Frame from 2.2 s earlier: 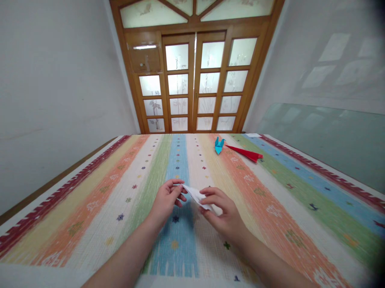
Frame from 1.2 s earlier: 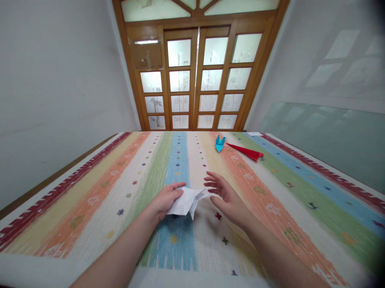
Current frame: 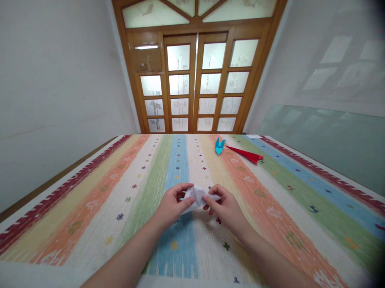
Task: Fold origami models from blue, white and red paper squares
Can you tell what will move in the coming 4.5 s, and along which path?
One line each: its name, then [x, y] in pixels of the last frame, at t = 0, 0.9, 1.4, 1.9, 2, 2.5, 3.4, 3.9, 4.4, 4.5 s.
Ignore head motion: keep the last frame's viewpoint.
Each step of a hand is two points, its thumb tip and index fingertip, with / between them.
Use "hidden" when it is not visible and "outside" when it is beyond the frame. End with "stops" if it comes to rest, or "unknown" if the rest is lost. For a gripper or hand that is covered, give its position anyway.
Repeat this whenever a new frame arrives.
white origami paper: [197, 197] [194, 200] [195, 209] [200, 198] [202, 196] [198, 201] [207, 201] [201, 198] [197, 196] [196, 197]
left hand: [195, 196]/[193, 186] [193, 192]/[194, 199] [193, 193]/[191, 205] [200, 202]/[197, 209] [203, 207]/[198, 212] [203, 213]/[199, 217] [205, 217]/[208, 202] [200, 206]/[202, 196] [198, 196]/[196, 193] [195, 193]/[195, 193]
right hand: [202, 195]/[209, 198] [202, 196]/[200, 190] [198, 202]/[199, 214] [203, 196]/[204, 207] [204, 194]/[206, 206] [200, 200]/[200, 211] [203, 198]/[201, 202] [201, 199]/[198, 204] [199, 199]/[200, 194] [200, 197]/[199, 199]

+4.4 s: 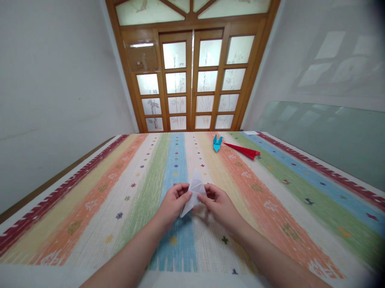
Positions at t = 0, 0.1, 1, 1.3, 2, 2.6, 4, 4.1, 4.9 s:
white origami paper: [195, 193] [194, 193] [192, 196] [193, 194] [195, 191] [194, 189] [194, 202] [195, 200] [197, 200]
left hand: [196, 192]/[194, 189] [193, 189]/[193, 189] [189, 190]/[188, 187] [189, 193]/[189, 194] [197, 202]/[201, 208] [199, 202]/[202, 210] [200, 224]/[202, 203] [200, 219]/[202, 203] [195, 198]/[196, 195]
right hand: [198, 195]/[198, 190] [198, 193]/[197, 195] [199, 195]/[195, 194] [199, 195]/[195, 192] [196, 200]/[193, 197] [199, 193]/[196, 201] [199, 192]/[203, 201] [199, 192]/[202, 200] [199, 189]/[196, 197]

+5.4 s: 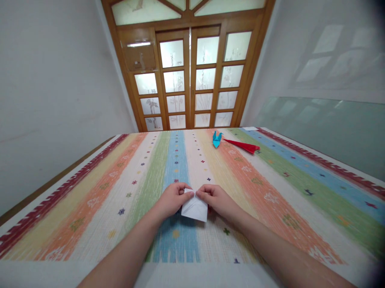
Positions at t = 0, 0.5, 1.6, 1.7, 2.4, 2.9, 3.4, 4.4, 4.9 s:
white origami paper: [195, 206] [193, 193] [195, 196] [196, 196] [198, 207] [198, 207] [197, 208] [198, 195] [199, 203]
left hand: [195, 194]/[193, 194] [189, 186]/[186, 189] [187, 195]/[190, 192] [188, 196]/[192, 194] [192, 200]/[193, 205] [190, 201]/[196, 200] [193, 204]/[197, 203] [196, 197]/[195, 193] [194, 197]/[195, 198]
right hand: [195, 193]/[198, 200] [198, 191]/[198, 179] [201, 195]/[197, 191] [201, 195]/[198, 194] [204, 201]/[199, 201] [206, 200]/[200, 202] [202, 208]/[197, 203] [202, 198]/[199, 192] [205, 201]/[202, 200]

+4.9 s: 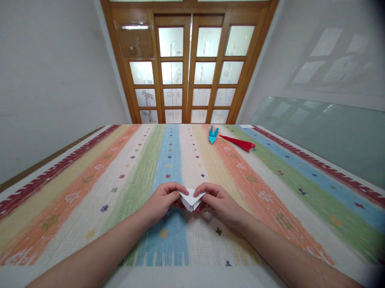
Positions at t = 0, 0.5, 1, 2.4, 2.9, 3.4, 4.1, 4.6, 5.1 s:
white origami paper: [191, 199] [190, 197] [190, 196] [187, 194] [183, 197] [183, 196] [187, 199] [189, 201] [191, 203]
left hand: [186, 194]/[187, 194] [186, 196]/[187, 186] [181, 192]/[183, 185] [181, 188]/[193, 197] [186, 193]/[191, 197] [189, 197]/[191, 198] [186, 194]/[182, 205] [191, 203]/[186, 211] [190, 199]/[183, 214]
right hand: [197, 197]/[195, 197] [198, 199]/[191, 188] [192, 210]/[194, 198] [196, 198]/[189, 196] [194, 205]/[185, 198] [191, 200]/[191, 196] [189, 198]/[190, 198] [193, 195]/[192, 194] [191, 198]/[195, 209]

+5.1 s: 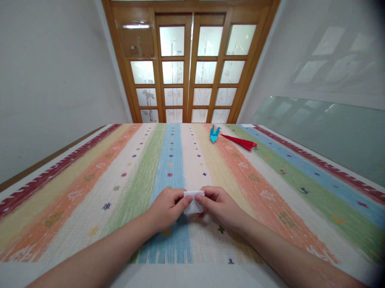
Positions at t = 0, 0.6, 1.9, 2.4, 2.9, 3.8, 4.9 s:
white origami paper: [194, 202] [195, 192] [191, 200] [192, 199] [192, 198] [192, 197] [194, 193]
left hand: [193, 197]/[186, 212] [195, 203]/[187, 213] [191, 201]/[193, 201] [189, 196]/[190, 195] [185, 194]/[189, 197] [179, 191]/[189, 192] [189, 199]/[181, 201]
right hand: [194, 196]/[198, 207] [195, 192]/[196, 201] [194, 202]/[193, 198] [199, 197]/[198, 198] [201, 194]/[200, 197] [203, 195]/[195, 190] [201, 190]/[213, 195]

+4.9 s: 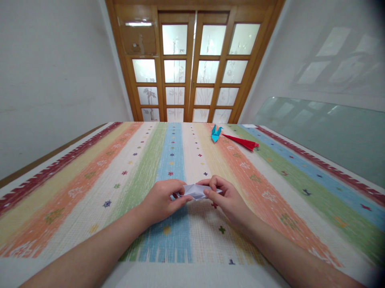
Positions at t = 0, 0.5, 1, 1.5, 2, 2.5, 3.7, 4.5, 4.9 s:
white origami paper: [196, 192] [197, 193] [194, 189] [192, 188] [189, 189] [191, 197] [185, 181] [182, 177] [185, 181]
left hand: [191, 198]/[182, 200] [188, 192]/[181, 195] [190, 192]/[186, 176] [189, 186]/[186, 195] [182, 179]/[180, 195] [185, 181]/[179, 195] [186, 184]/[184, 190] [184, 182]/[182, 188] [185, 187]/[185, 190]
right hand: [203, 190]/[215, 194] [198, 199]/[197, 190] [200, 191]/[201, 187] [199, 191]/[201, 190] [196, 196]/[196, 190] [199, 215]/[200, 213] [200, 186]/[199, 196] [205, 182]/[203, 181] [203, 187]/[201, 178]

